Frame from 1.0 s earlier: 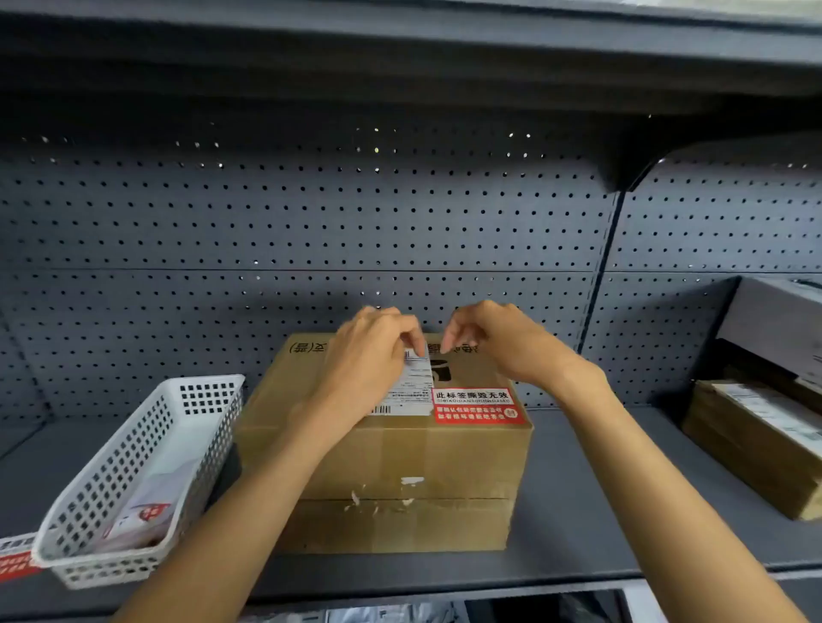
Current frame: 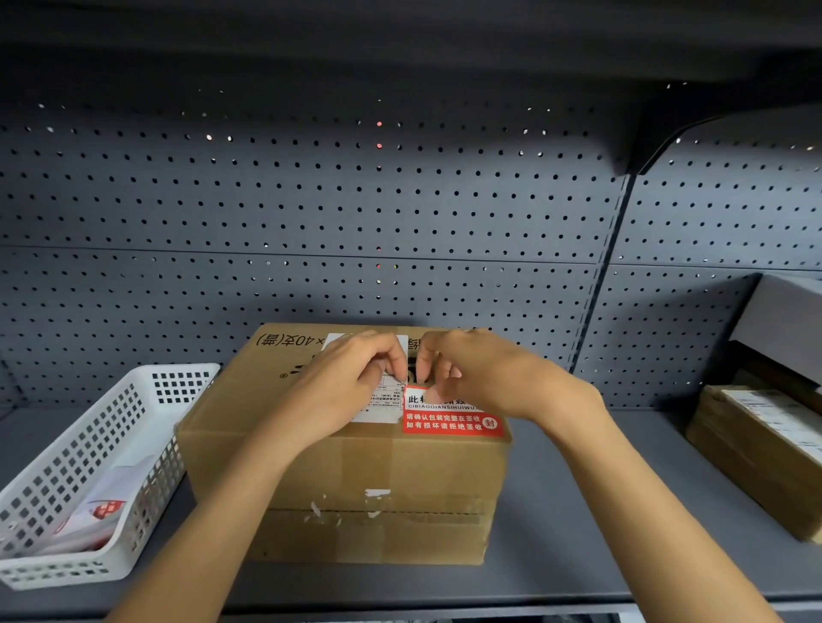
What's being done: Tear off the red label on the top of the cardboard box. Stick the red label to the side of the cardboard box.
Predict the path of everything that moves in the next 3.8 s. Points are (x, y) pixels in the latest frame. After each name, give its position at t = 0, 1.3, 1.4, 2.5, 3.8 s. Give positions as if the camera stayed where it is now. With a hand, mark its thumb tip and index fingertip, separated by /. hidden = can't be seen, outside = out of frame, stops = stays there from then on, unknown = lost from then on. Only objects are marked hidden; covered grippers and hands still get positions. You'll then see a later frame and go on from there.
red and white label: (452, 412) (450, 396) (456, 361) (365, 565) (349, 519)
left hand: (378, 358)/(401, 376) (375, 359)/(396, 382) (374, 359)/(394, 382) (340, 543)/(333, 543) (322, 493)/(303, 500)
right hand: (432, 389)/(421, 382) (468, 352)/(444, 360) (481, 336)/(452, 343) (402, 544)/(359, 517) (377, 490)/(402, 501)

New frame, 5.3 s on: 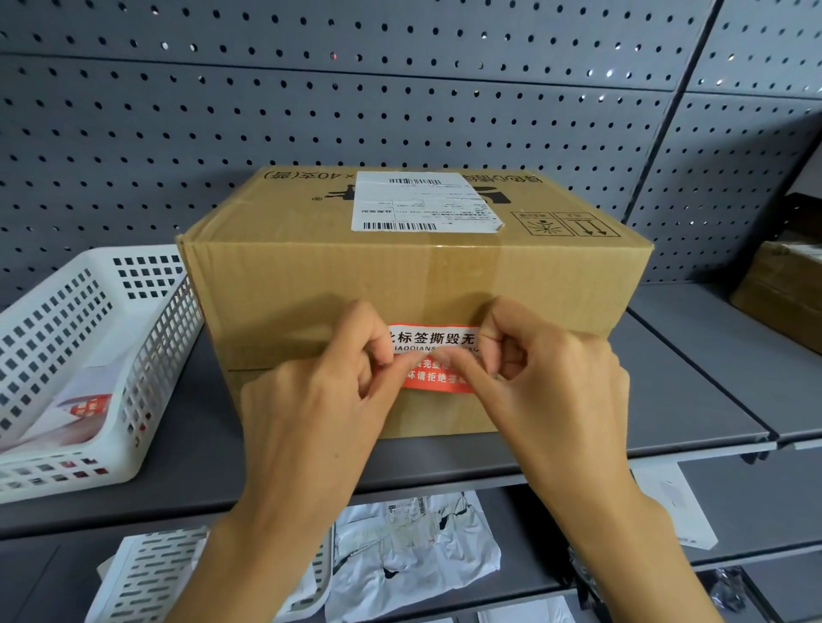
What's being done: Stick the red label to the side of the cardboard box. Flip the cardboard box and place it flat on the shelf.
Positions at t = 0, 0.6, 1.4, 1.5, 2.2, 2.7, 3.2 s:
large brown cardboard box: (414, 293) (414, 293) (414, 293) (414, 293) (414, 293) (418, 294) (420, 237)
left hand: (426, 352)/(378, 366) (416, 377)/(367, 388) (384, 318)/(325, 347) (388, 323)/(334, 353) (435, 367)/(384, 393) (348, 320)/(264, 218) (370, 115)/(302, 19)
right hand: (432, 346)/(509, 373) (448, 373)/(519, 406) (503, 313)/(580, 375) (492, 319)/(575, 383) (442, 370)/(519, 418) (542, 335)/(582, 319) (576, 164)/(578, 121)

